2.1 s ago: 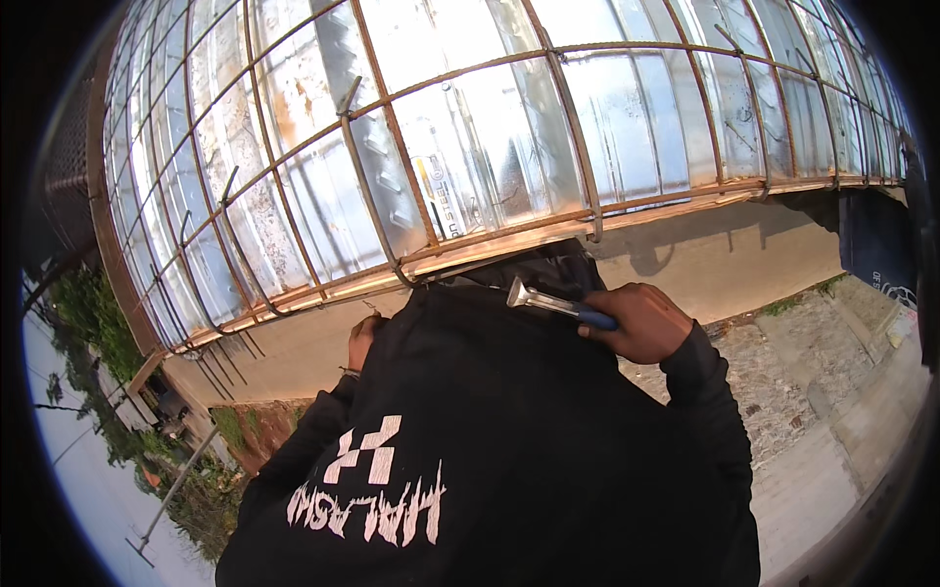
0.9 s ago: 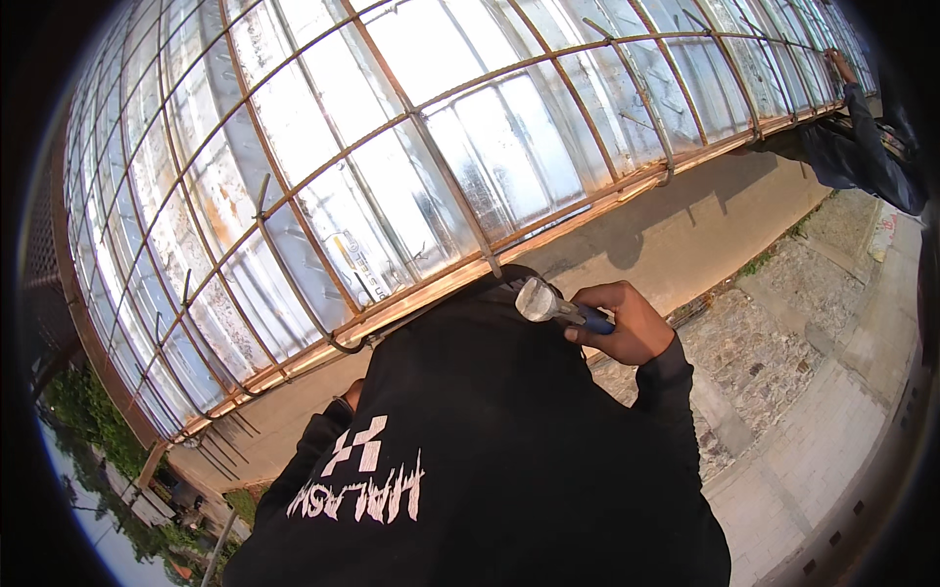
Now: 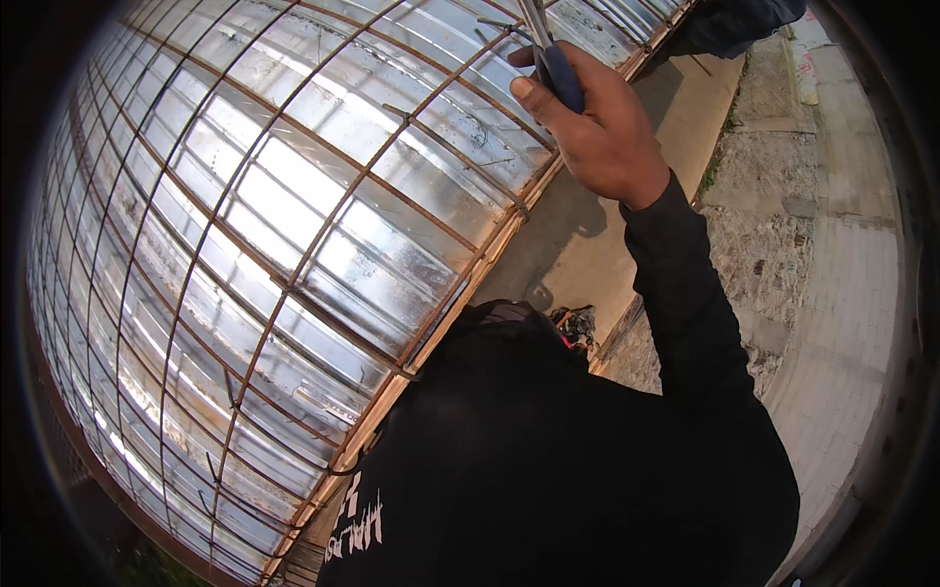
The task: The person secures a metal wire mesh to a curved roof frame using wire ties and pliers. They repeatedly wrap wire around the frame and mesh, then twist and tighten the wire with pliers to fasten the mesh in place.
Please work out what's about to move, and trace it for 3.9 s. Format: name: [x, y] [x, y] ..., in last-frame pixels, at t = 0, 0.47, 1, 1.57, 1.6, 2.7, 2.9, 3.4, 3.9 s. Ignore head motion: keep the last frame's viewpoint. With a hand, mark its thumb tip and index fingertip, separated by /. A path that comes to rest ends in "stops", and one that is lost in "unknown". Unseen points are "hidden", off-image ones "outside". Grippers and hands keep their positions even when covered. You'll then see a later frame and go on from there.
blue-handled steel pliers: [546, 51] [347, 87] [361, 80] [345, 112] [341, 115] [307, 128] [318, 120] [335, 38] outside
left hand: [384, 410]/[393, 414] [381, 394]/[389, 399] [381, 371]/[389, 375] [418, 314]/[423, 322] [419, 313]/[425, 320] [404, 259]/[404, 269] [406, 283]/[408, 290] [443, 337]/[449, 335] [496, 406]/[506, 374]
right hand: [515, 88]/[526, 80] [377, 107]/[388, 88] [380, 103]/[395, 83] [377, 135]/[390, 121] [375, 141]/[385, 125] [352, 147]/[345, 140] [355, 139]/[359, 137] [374, 54]/[384, 36] [488, 149]/[421, 138]

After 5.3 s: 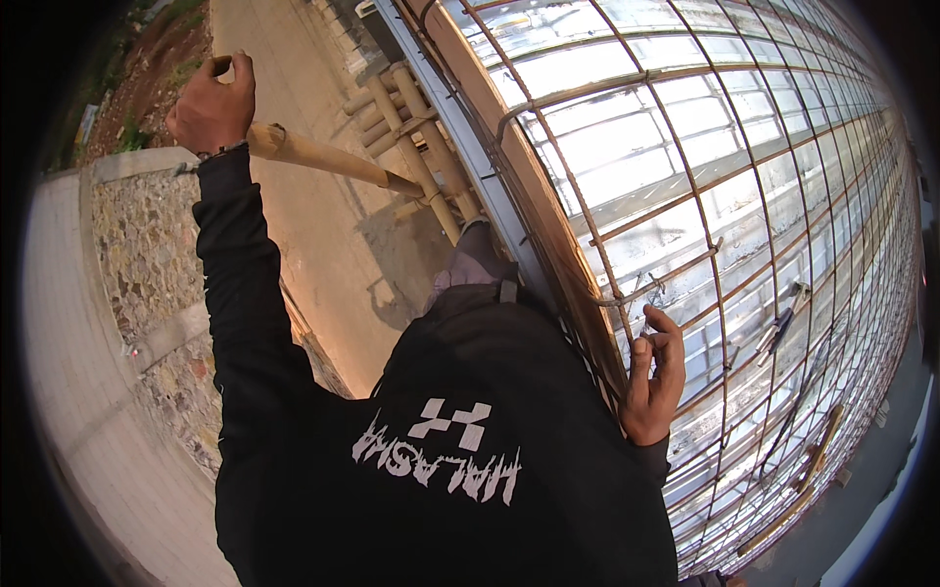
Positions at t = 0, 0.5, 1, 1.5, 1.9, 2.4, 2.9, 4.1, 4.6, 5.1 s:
thin metal tie wire: [210, 62] [193, 69] [181, 70] [250, 109] [353, 173] [519, 287] [480, 251] [502, 232] [491, 226] [454, 184]
left hand: [235, 56]/[210, 54] [201, 71]/[204, 66] [180, 68]/[184, 64] [194, 56]/[192, 55] [443, 199]/[454, 189] [531, 300]/[547, 289] [502, 260]/[506, 275] [527, 164]/[507, 196] [516, 177]/[484, 204] [440, 213]/[436, 220]
right hand: [644, 341]/[643, 347] [622, 332]/[627, 345] [614, 339]/[626, 349] [624, 335]/[631, 348] [639, 330]/[639, 339] [648, 331]/[641, 337] [455, 254]/[459, 257] [498, 279]/[511, 255] [487, 244]/[483, 234] [467, 216]/[451, 206]

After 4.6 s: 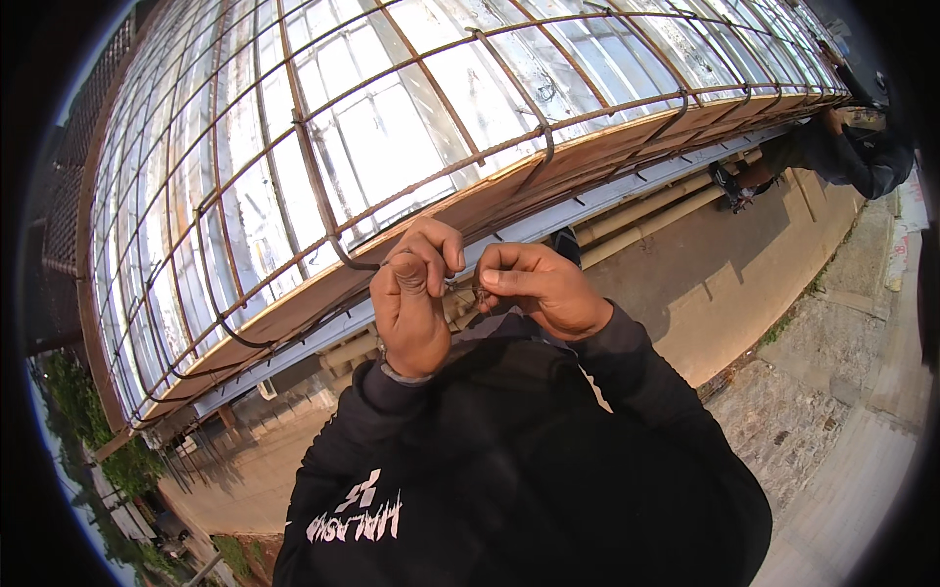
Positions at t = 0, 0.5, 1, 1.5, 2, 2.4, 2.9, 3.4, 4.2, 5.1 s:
thin metal tie wire: [461, 282] [414, 322] [411, 302] [418, 289] [414, 293] [435, 290] [454, 277] [393, 289] [375, 293] [535, 224]
left hand: [397, 259]/[436, 290] [424, 350]/[446, 347] [307, 222]/[336, 258] [303, 208]/[319, 242] [326, 213]/[327, 245] [344, 208]/[347, 240] [373, 213]/[365, 228] [224, 215]/[240, 255] [226, 186]/[258, 228] [500, 271]/[472, 211]
right hand: [485, 284]/[475, 288] [457, 305]/[448, 321] [434, 325]/[443, 296] [503, 271]/[494, 275] [470, 289]/[460, 301] [520, 251]/[495, 276] [489, 286]/[483, 272] [568, 252]/[561, 237] [512, 294]/[506, 282] [554, 261]/[545, 256]

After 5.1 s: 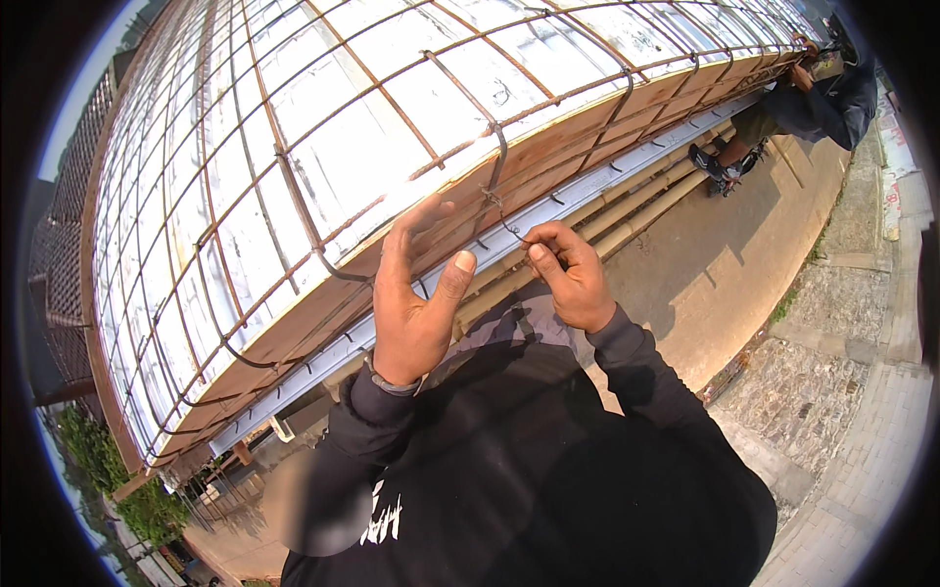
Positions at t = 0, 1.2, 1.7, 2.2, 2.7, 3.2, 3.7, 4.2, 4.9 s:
thin metal tie wire: [507, 220] [571, 172] [513, 143] [504, 153] [510, 164] [505, 174] [509, 177] [515, 179] [501, 191]
left hand: [472, 260]/[442, 211] [524, 250]/[511, 224] [510, 237]/[478, 188] [496, 215]/[461, 170] [495, 196]/[482, 186] [494, 190]/[483, 193] [495, 199]/[484, 202] [497, 201]/[485, 206] [488, 201]/[477, 204]
right hand: [530, 252]/[521, 249] [608, 171]/[601, 169] [564, 135]/[546, 127] [563, 126]/[532, 119] [558, 144]/[545, 134] [522, 169]/[535, 195] [530, 186]/[537, 165] [531, 179]/[543, 173] [521, 193]/[526, 227]

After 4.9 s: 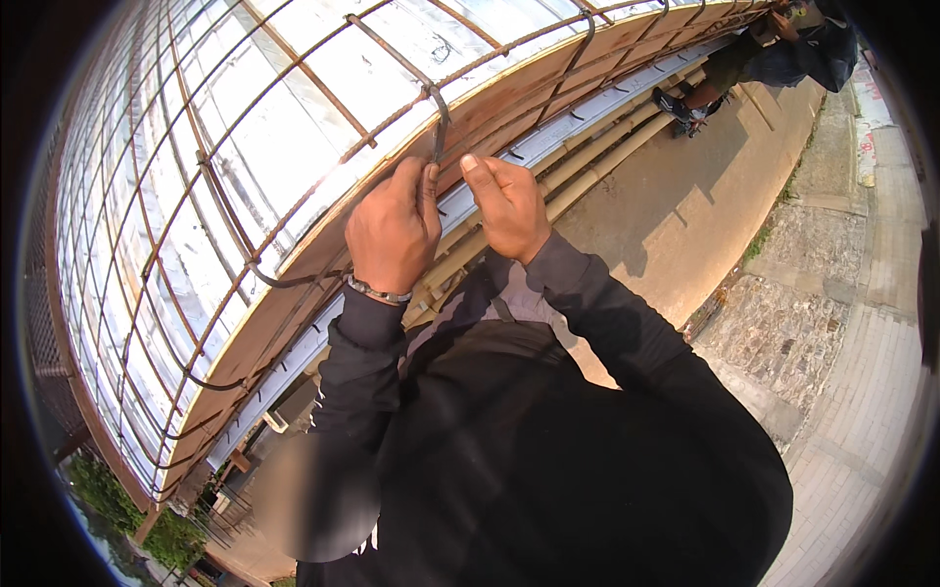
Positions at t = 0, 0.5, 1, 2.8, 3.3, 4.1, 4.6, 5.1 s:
thin metal tie wire: [446, 158] [432, 162] [413, 152] [440, 134] [446, 134] [458, 139] [462, 130] [443, 134]
left hand: [432, 172]/[422, 177] [429, 168]/[418, 173] [414, 177]/[401, 185] [425, 169]/[419, 164] [435, 174]/[427, 165] [433, 196]/[445, 177] [440, 192]/[445, 177] [419, 205]/[408, 178]
right hand: [469, 159]/[479, 195] [480, 228]/[477, 220] [430, 201]/[446, 170] [453, 119]/[462, 140] [463, 127]/[473, 156] [468, 117]/[480, 118] [490, 113]/[514, 123] [464, 95]/[470, 93]

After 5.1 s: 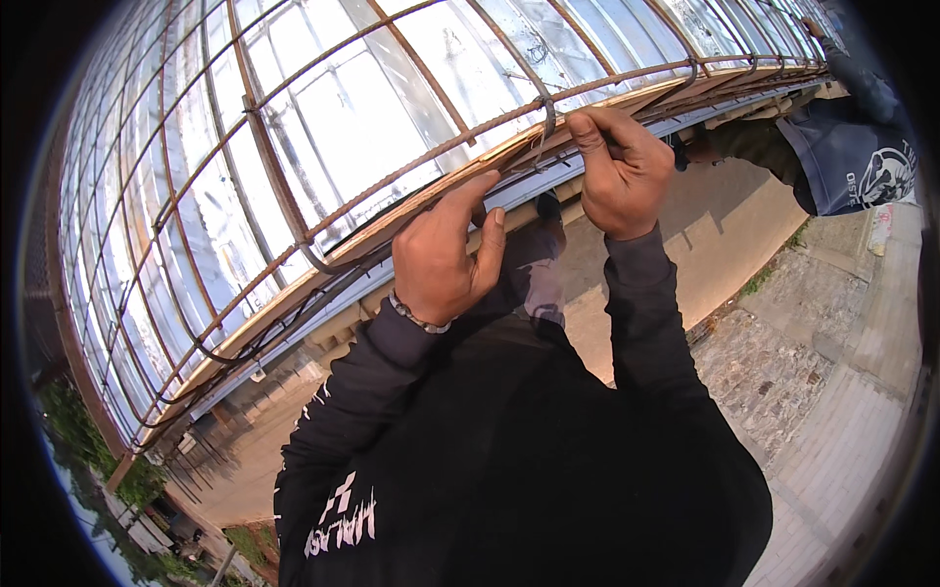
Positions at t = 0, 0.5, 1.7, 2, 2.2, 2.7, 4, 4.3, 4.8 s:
thin metal tie wire: [540, 147] [602, 137] [491, 270] [503, 255] [491, 253] [486, 253] [466, 249] [504, 202] [501, 176]
left hand: [496, 212]/[494, 182] [498, 274]/[499, 264] [471, 271]/[472, 268] [503, 258]/[502, 248] [496, 254]/[482, 244] [475, 240]/[464, 248] [452, 239]/[456, 232] [469, 228]/[469, 217] [491, 205]/[494, 207]
right hand: [575, 116]/[576, 113] [647, 117]/[640, 127] [508, 282]/[518, 281] [506, 258]/[502, 246] [503, 255]/[506, 257] [495, 258]/[499, 260] [470, 252]/[469, 257] [521, 218]/[519, 218] [522, 170]/[518, 161]

